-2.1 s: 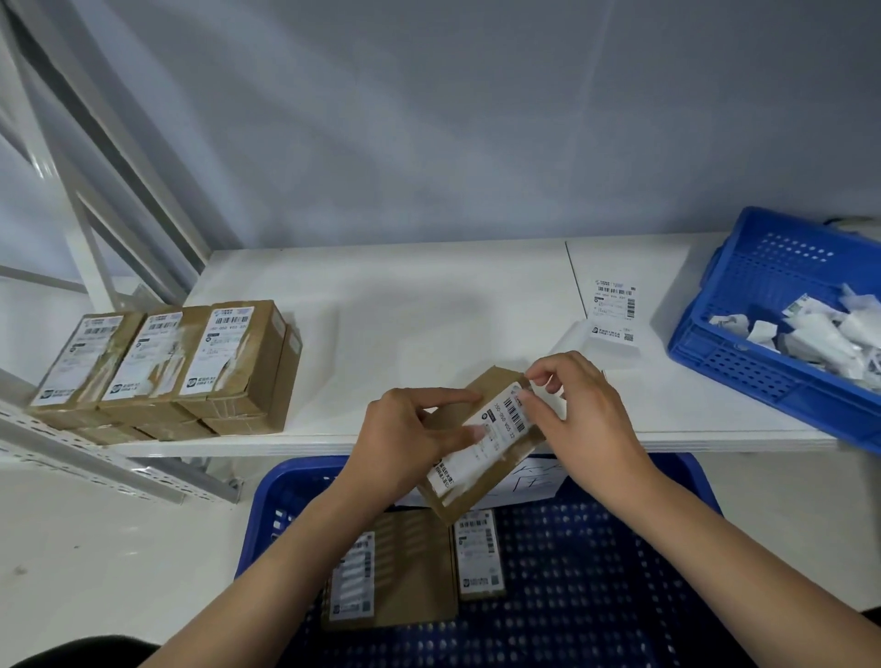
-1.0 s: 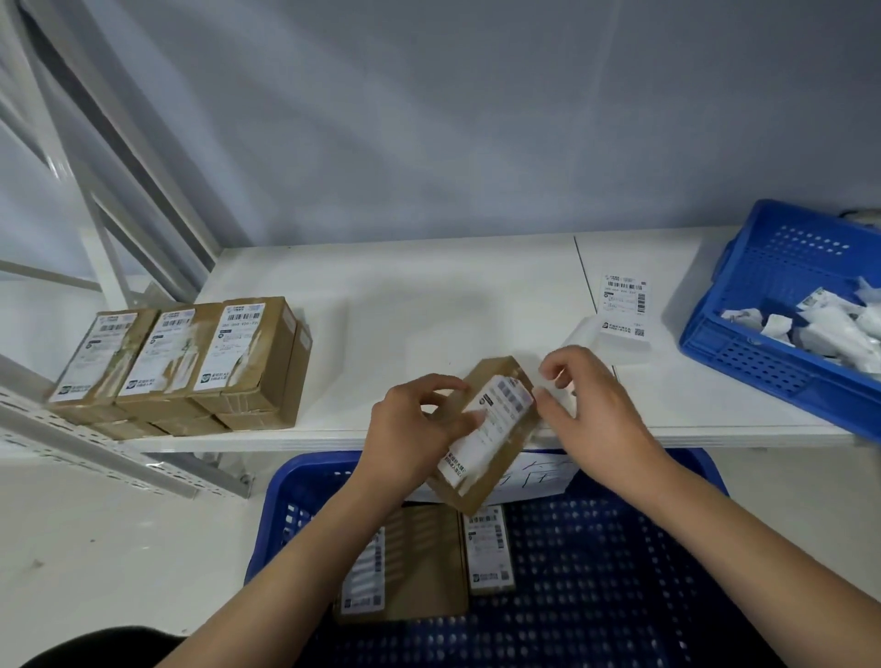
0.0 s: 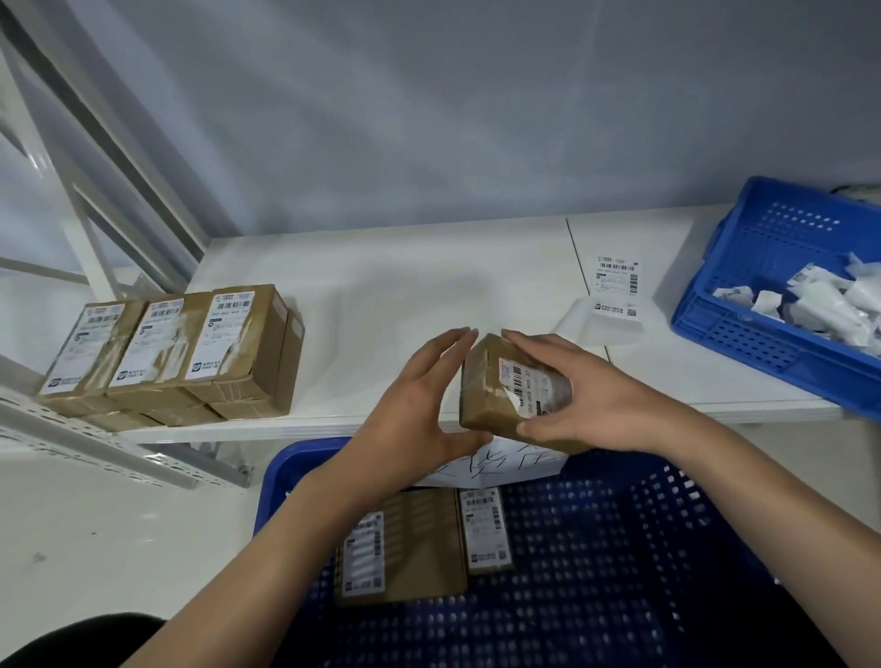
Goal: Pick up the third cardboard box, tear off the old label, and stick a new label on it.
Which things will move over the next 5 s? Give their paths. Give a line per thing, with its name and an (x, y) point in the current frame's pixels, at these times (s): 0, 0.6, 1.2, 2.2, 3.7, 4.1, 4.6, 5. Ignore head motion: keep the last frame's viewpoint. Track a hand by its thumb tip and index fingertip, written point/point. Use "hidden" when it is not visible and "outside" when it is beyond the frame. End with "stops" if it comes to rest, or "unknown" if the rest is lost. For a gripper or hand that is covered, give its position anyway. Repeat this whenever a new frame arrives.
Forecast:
small brown cardboard box: (512, 394) (492, 384) (496, 385) (498, 386) (485, 371) (486, 370) (489, 403) (499, 380)
old white shipping label: (531, 390) (512, 382) (505, 378) (516, 382) (502, 370) (498, 373) (517, 408) (518, 390)
left hand: (489, 434)/(475, 324) (492, 426)/(455, 330) (495, 434)/(465, 333) (493, 439)/(468, 340) (464, 421)/(452, 326) (459, 424)/(450, 329) (461, 441)/(468, 339) (465, 360)/(445, 331)
right hand: (515, 431)/(502, 330) (490, 398)/(486, 378) (506, 385)/(503, 392) (530, 373)/(524, 378) (507, 376)/(504, 378) (505, 379)/(501, 384) (504, 455)/(498, 342) (484, 413)/(528, 335)

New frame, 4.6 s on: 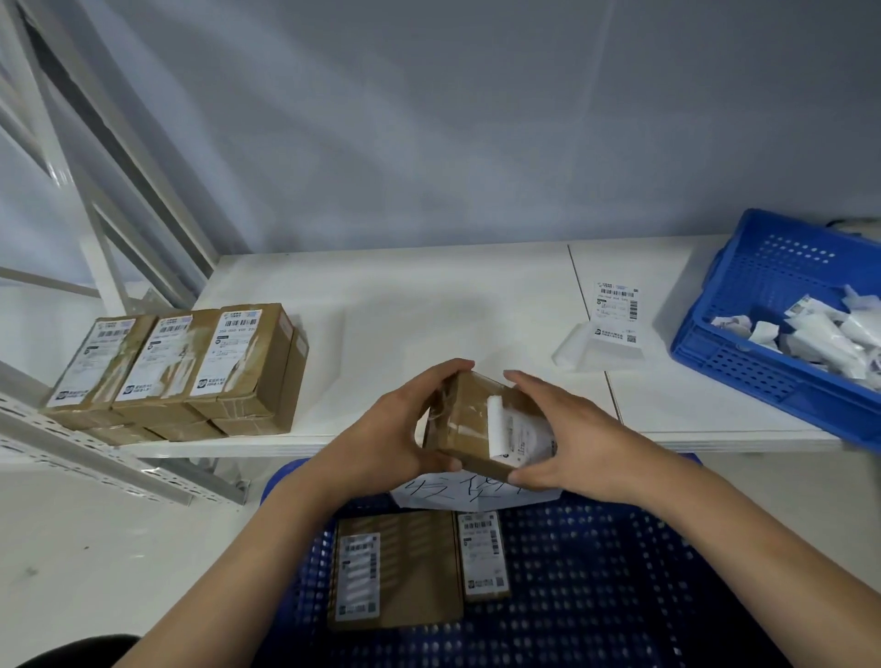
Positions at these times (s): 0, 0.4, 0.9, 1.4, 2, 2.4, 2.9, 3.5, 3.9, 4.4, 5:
small brown cardboard box: (489, 427) (500, 404) (477, 435) (481, 448) (480, 453) (476, 448) (469, 444) (458, 433) (458, 423) (458, 410) (499, 418)
old white shipping label: (516, 432) (517, 415) (490, 455) (493, 469) (490, 473) (488, 467) (483, 460) (473, 446) (471, 441) (476, 435) (505, 453)
left hand: (460, 465)/(469, 363) (466, 384)/(447, 354) (465, 394)/(438, 369) (469, 395)/(443, 380) (459, 387)/(431, 383) (451, 384)/(426, 388) (443, 377)/(431, 400) (426, 367)/(415, 394) (421, 363)/(411, 387) (426, 361)/(405, 361) (460, 373)/(451, 359)
right hand: (503, 480)/(499, 366) (484, 437)/(529, 360) (502, 409)/(490, 387) (495, 413)/(490, 412) (490, 420)/(486, 421) (489, 418)/(486, 423) (487, 422)/(485, 424) (489, 420)/(484, 424) (492, 421)/(488, 421) (493, 428)/(484, 375) (508, 380)/(516, 358)

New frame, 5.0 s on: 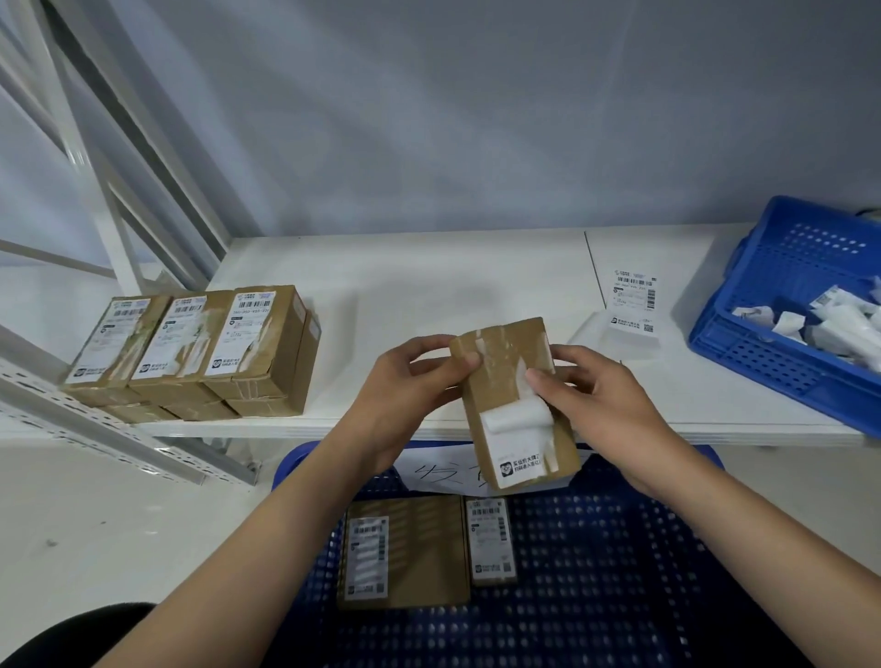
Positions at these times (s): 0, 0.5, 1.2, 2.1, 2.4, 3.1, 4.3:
small brown cardboard box: (515, 404) (521, 398) (483, 402) (493, 419) (492, 418) (485, 405) (465, 392)
old white shipping label: (520, 439) (521, 431) (497, 430) (502, 447) (497, 449) (493, 434) (481, 418)
left hand: (476, 357)/(466, 344) (493, 382)/(474, 371) (478, 379)/(442, 366) (477, 389)/(451, 381) (471, 389)/(451, 384) (463, 369)/(450, 379) (442, 359)/(433, 376)
right hand: (525, 366)/(532, 344) (533, 358)/(546, 341) (517, 395)/(500, 384) (509, 402)/(499, 403) (503, 407)/(494, 412) stops

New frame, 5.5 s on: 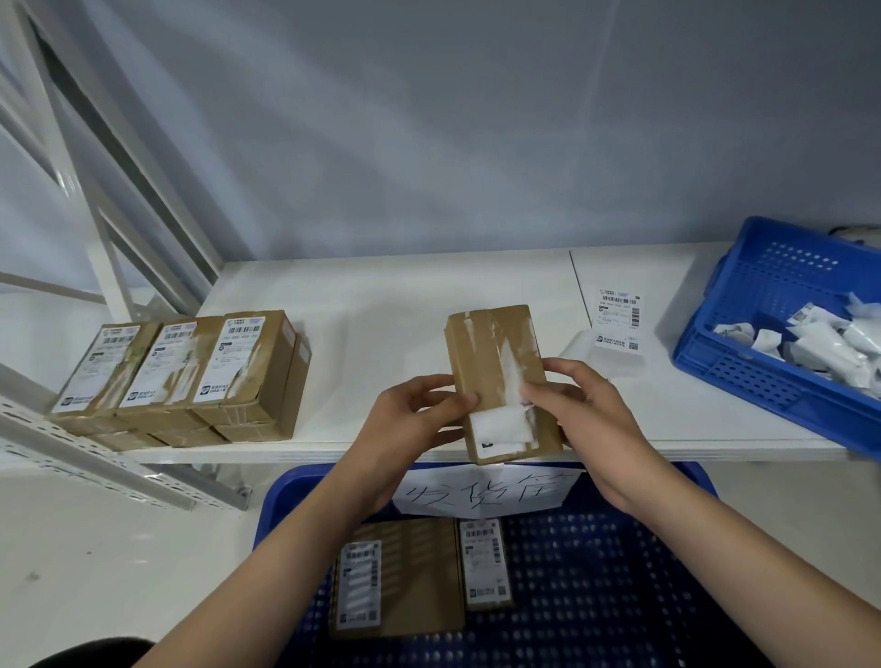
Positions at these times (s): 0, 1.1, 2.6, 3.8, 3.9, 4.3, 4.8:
small brown cardboard box: (501, 384) (473, 406) (466, 407) (439, 385) (438, 382) (436, 377) (357, 351)
old white shipping label: (502, 430) (482, 448) (479, 448) (464, 427) (464, 426) (464, 422) (496, 424)
left hand: (474, 395)/(464, 380) (464, 398)/(434, 394) (455, 393)/(441, 411) (427, 373)/(414, 392) (426, 371)/(413, 391) (420, 366)/(406, 387) (348, 349)/(337, 361)
right hand: (521, 383)/(528, 358) (490, 432)/(477, 417) (488, 435)/(484, 438) (491, 435)/(487, 436) (490, 434)/(487, 437) (489, 433)/(485, 436) (518, 420)/(518, 426)

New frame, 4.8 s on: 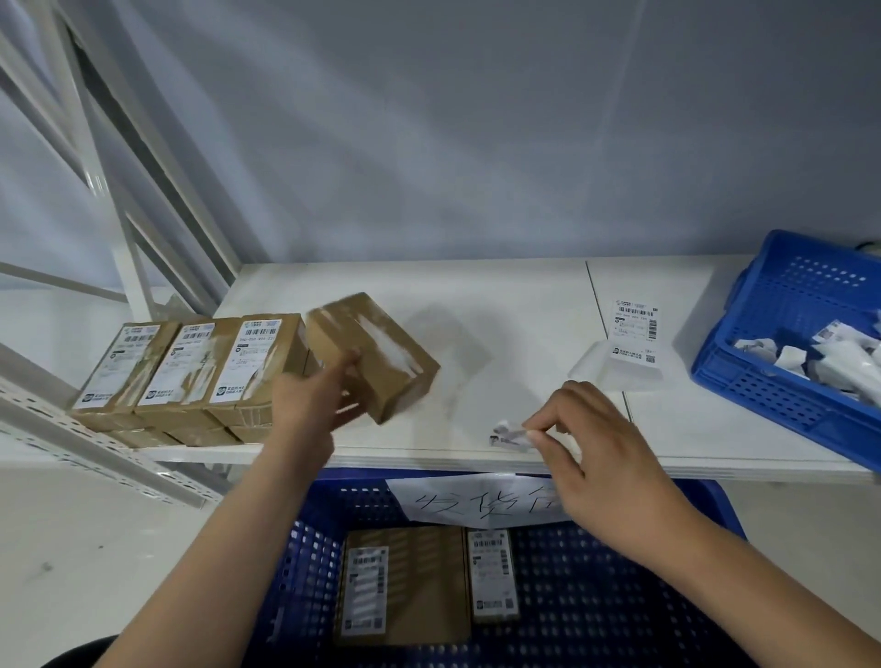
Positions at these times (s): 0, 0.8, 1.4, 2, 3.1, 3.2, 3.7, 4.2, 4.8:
small brown cardboard box: (372, 357) (472, 423) (486, 440) (613, 416) (816, 373) (805, 377) (714, 375) (577, 393) (524, 407)
old white shipping label: (512, 437) (537, 407) (574, 397) (632, 357) (807, 348) (807, 344) (835, 342) stops
left hand: (363, 354)/(351, 366) (448, 408)/(436, 406) (470, 434)/(447, 425) (559, 419)/(532, 391) (691, 370)/(655, 351) (680, 371)/(646, 351) (618, 372)/(587, 356) (528, 393)/(514, 382) (483, 402)/(479, 389)
right hand: (534, 433)/(534, 438) (556, 409)/(548, 408) (602, 413)/(595, 403) (700, 379)/(708, 356) outside outside (795, 281)/(772, 300) (548, 352)/(562, 344) (527, 377)/(538, 368)

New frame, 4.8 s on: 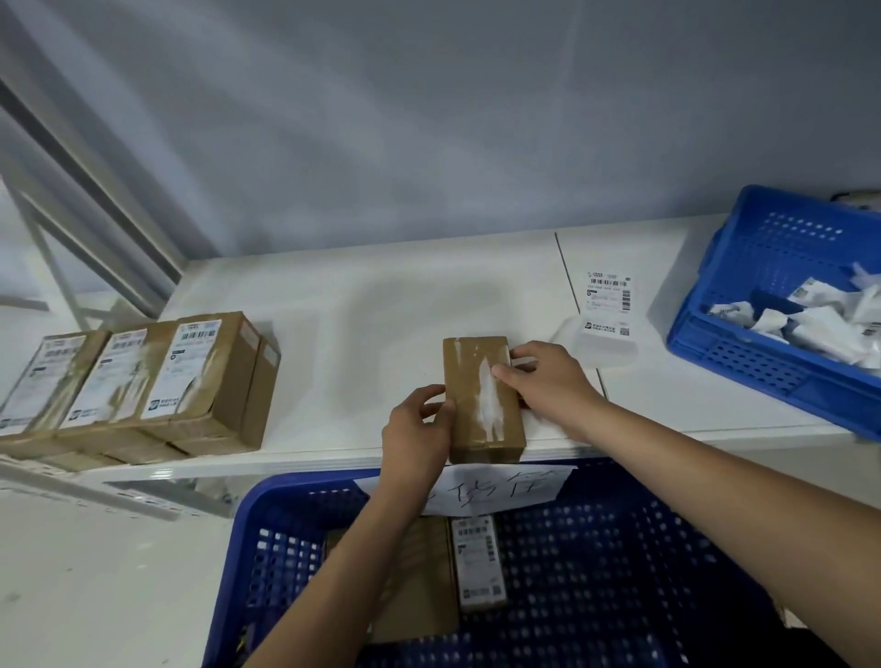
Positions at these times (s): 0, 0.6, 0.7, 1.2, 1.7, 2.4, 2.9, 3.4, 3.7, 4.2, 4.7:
small brown cardboard box: (483, 398) (505, 378) stops
new white shipping label: (607, 304) (601, 300) (604, 305) (608, 304) (611, 290) (636, 268) (620, 271) (638, 258) (667, 274) (742, 230) (757, 217)
translucent label backing sheet: (592, 342) (575, 341) (580, 345) (593, 340) (592, 341) (598, 354) (600, 360) (610, 342) (610, 340) (617, 338) (602, 340)
left hand: (447, 393)/(443, 378) (493, 333)/(501, 317) (550, 318)/(557, 306) (591, 336)/(584, 337) (592, 326)/(594, 326) (616, 316)/(615, 309) (621, 322)/(634, 311) (610, 320)/(617, 318) (605, 323)/(616, 321) (597, 341)/(603, 339) (592, 349)/(601, 343)
right hand: (493, 362)/(507, 350) (614, 300)/(595, 301) (628, 311)/(616, 302) (629, 338)/(623, 335) (632, 332)/(626, 317) (619, 299)/(622, 286) (625, 297)/(619, 293) (674, 273)/(662, 279) (731, 241)/(715, 253) (870, 168)/(836, 172) (829, 178)/(799, 166)

